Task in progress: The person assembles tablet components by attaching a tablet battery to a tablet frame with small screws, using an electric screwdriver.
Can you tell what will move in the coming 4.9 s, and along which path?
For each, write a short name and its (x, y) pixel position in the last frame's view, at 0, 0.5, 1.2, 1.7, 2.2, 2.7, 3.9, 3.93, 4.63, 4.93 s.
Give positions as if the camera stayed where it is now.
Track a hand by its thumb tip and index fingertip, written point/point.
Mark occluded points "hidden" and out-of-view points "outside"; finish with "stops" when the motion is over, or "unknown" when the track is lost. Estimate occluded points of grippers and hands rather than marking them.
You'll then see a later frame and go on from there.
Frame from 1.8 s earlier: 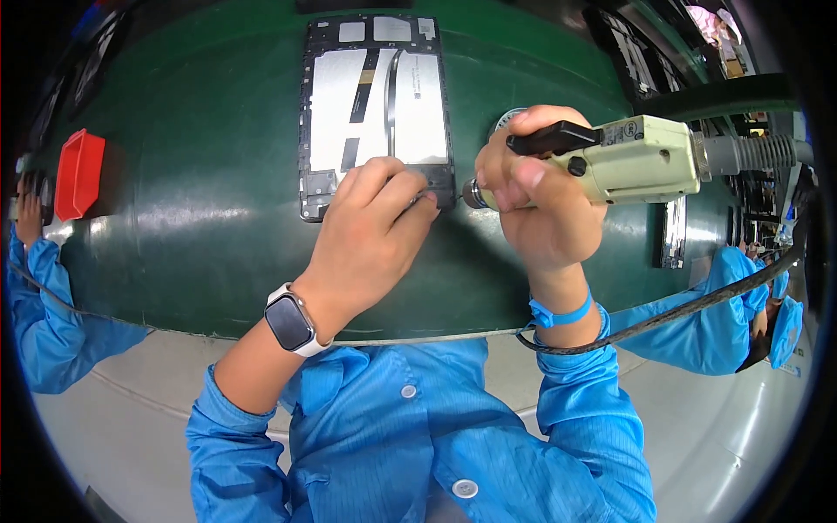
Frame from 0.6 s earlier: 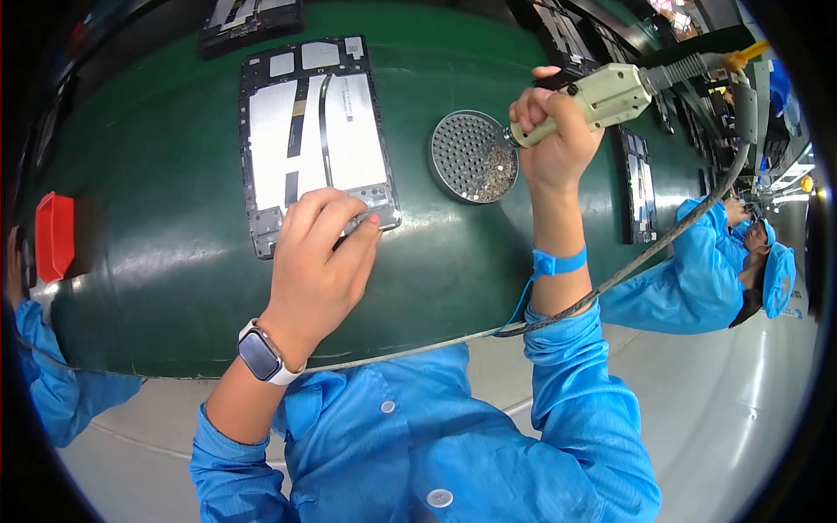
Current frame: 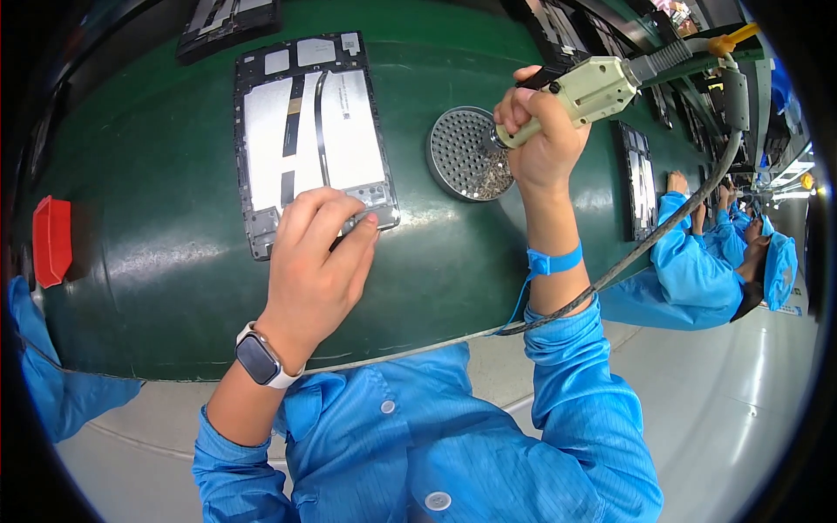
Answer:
pale green electric screwdriver: (582, 94) (576, 94) (487, 141) (475, 155) (556, 124) (544, 123) (601, 121) (598, 119) (582, 106) (617, 127)
black tablet frame with silver panel: (313, 140) (313, 140) (313, 140) (313, 140) (313, 140) (311, 144) (223, 11) stops
black tablet frame with silver panel: (229, 24) (229, 24) (229, 24) (229, 24) (229, 24) (229, 24) (229, 24) (229, 24) (139, 34) (131, 46)
left hand: (366, 236)/(368, 224) (364, 238)/(366, 224) (350, 269)/(368, 238) (343, 256)/(345, 220) (342, 246)/(341, 225) (346, 251)/(343, 225) (179, 42)/(154, 27) (166, 52)/(140, 40) (112, 81)/(97, 80) (84, 102)/(91, 96)
right hand: (527, 90)/(521, 76) (524, 91)/(516, 73) (386, 183)/(359, 136) (354, 203)/(340, 166) (459, 139)/(441, 96) (445, 140)/(438, 96) (543, 109)/(533, 89) (541, 107)/(532, 87) (525, 100)/(522, 82) (554, 110)/(548, 79)

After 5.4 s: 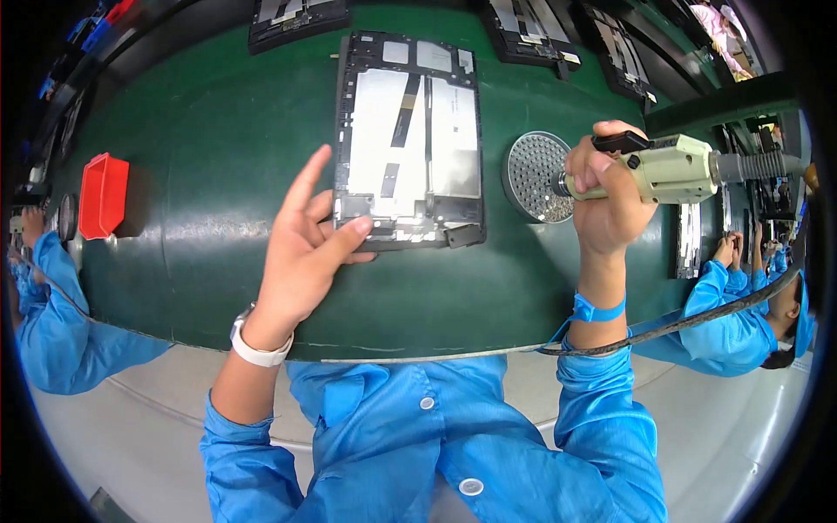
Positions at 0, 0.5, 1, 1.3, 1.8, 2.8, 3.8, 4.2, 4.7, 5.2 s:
pale green electric screwdriver: (657, 171) (642, 171) (622, 188) (618, 190) (659, 157) (628, 131) (603, 184) (610, 178) (632, 179) (650, 175)
left hand: (364, 223)/(328, 156) (453, 247)/(462, 231) (457, 249)/(468, 231) stops
right hand: (599, 157)/(600, 125) (577, 166)/(581, 131) (538, 207)/(537, 163) (528, 209)/(529, 173) (608, 147)/(602, 117) (578, 120)/(575, 107) (499, 209)/(493, 169) (515, 205)/(513, 164) (548, 191)/(540, 144) (583, 172)/(569, 131)

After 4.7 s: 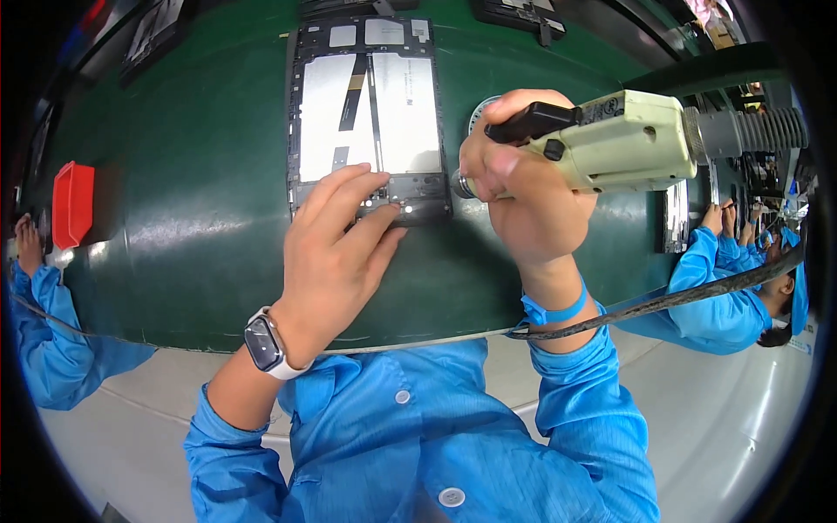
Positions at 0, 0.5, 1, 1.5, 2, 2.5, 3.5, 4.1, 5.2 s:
pale green electric screwdriver: (608, 144) (629, 141) (637, 112) (615, 93) (634, 143) (666, 148) (570, 103) (535, 61) (535, 61)
round perforated screw tray: (485, 120) (485, 120) (485, 120) (485, 120) (485, 120) (485, 120) (485, 120) (501, 157) (532, 198)
black tablet frame with silver panel: (369, 120) (367, 124) (235, 37) outside stops
black tablet frame with silver panel: (356, 5) (356, 5) (356, 5) (356, 5) (356, 5) outside (336, 134) (336, 139) (335, 144)
left hand: (389, 233)/(390, 211) (346, 233)/(312, 171) (154, 115)/(161, 89) (241, 20)/(219, 0) outside outside (274, 238)/(273, 210) (276, 233)/(276, 207) (282, 227)/(282, 198)
right hand: (504, 156)/(493, 103) (546, 133)/(528, 88) (573, 99)/(571, 67) (557, 85)/(550, 58) (567, 138)/(560, 104) (599, 131)/(604, 101) (505, 140)/(525, 77) (491, 205)/(538, 114) (620, 253)/(662, 219)

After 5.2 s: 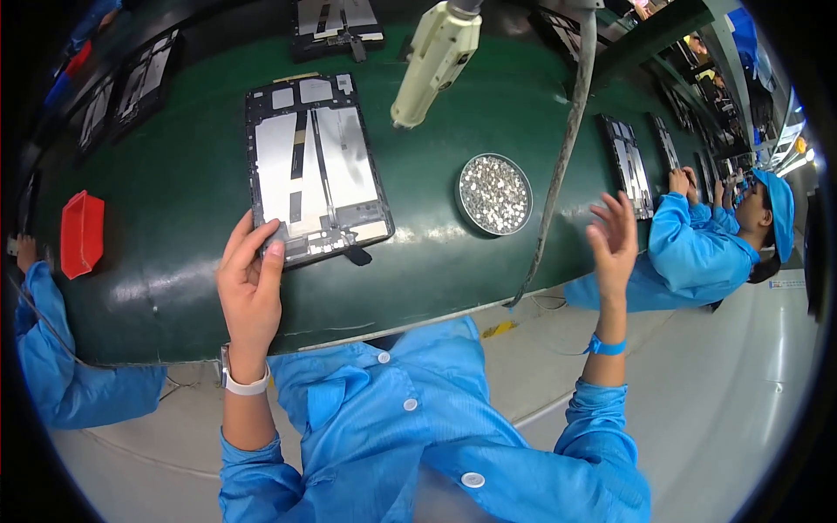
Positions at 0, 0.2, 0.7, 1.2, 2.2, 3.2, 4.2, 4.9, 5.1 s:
round perforated screw tray: (494, 195) (484, 191) (483, 174) (475, 187) (447, 197) (446, 190) (464, 178) (470, 170) (464, 177)
black tablet frame with silver panel: (335, 24) (335, 24) (335, 24) (335, 24) (335, 24) (246, 26) (160, 179) (164, 188) (164, 188)
left hand: (275, 245)/(272, 221) (273, 249)/(271, 227) (273, 251)/(271, 229) (273, 253)/(272, 233) (233, 221)/(229, 175) (202, 57)/(200, 54) (170, 275)/(166, 259) (352, 265)/(366, 245) (361, 258)/(365, 238)
right hand: (585, 225)/(618, 186) (475, 230)/(505, 147) (466, 215)/(500, 134) (461, 222)/(490, 141) (452, 238)/(460, 157) (448, 224)/(468, 144) (463, 237)/(468, 166) (453, 204)/(478, 134) (452, 211)/(474, 138)

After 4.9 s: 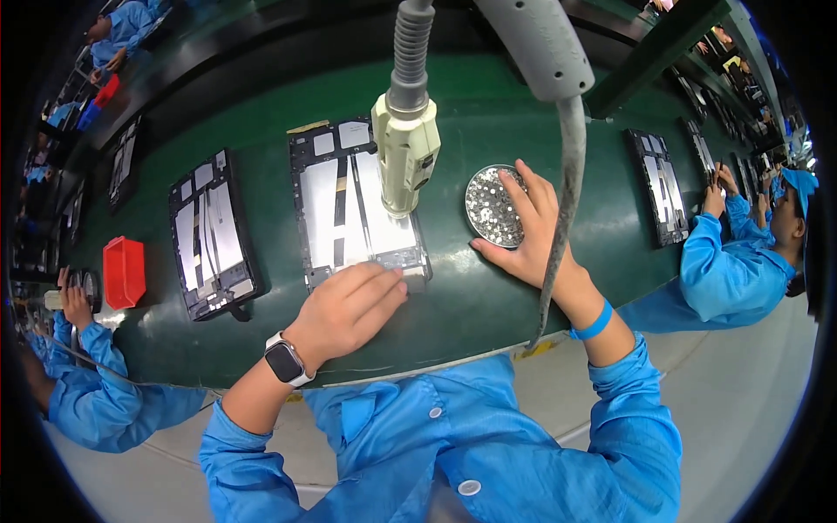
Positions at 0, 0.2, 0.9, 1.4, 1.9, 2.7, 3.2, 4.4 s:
round perforated screw tray: (501, 205) (495, 212) (491, 221) (493, 213) (497, 217) (492, 217) (487, 224) (499, 210)
left hand: (387, 304)/(399, 288) (395, 297)/(398, 282) (403, 279)/(402, 266) (391, 268)/(392, 252) (393, 271)/(392, 256) (416, 180)/(421, 169) (442, 203)/(448, 194) (394, 271)/(394, 252)
right hand: (482, 243)/(505, 175) (481, 250)/(500, 180) (482, 260)/(492, 189) (487, 271)/(491, 204) (500, 277)/(497, 212) (479, 258)/(497, 184) (477, 264)/(494, 185) (495, 296)/(488, 241)

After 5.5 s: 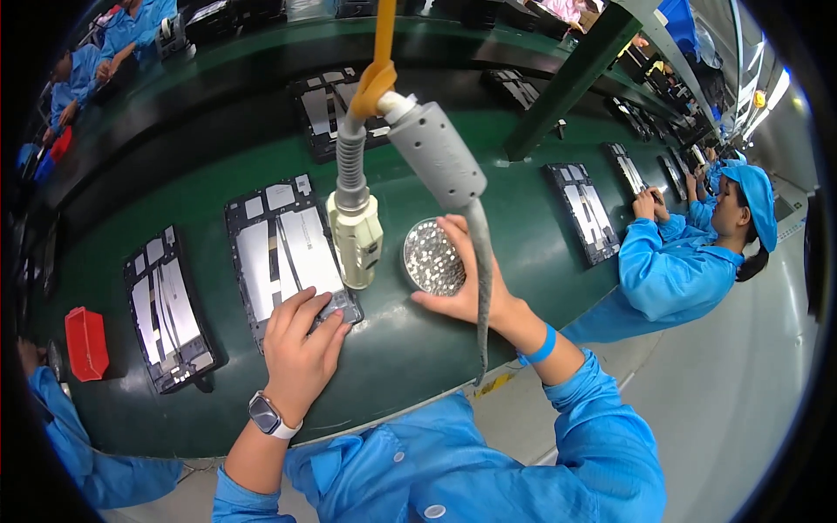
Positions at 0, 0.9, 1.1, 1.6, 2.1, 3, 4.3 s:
pale green electric screwdriver: (354, 238) (354, 238) (354, 238) (354, 238) (452, 204) (449, 205) (411, 251)
round perforated screw tray: (437, 258) (433, 272) (424, 271) (402, 259) stops
right hand: (420, 297)/(444, 222) (422, 320)/(447, 225) (416, 319)/(429, 230) (357, 305)/(360, 195) (399, 228)/(388, 206) (403, 223)/(397, 211) (354, 296)/(346, 268)

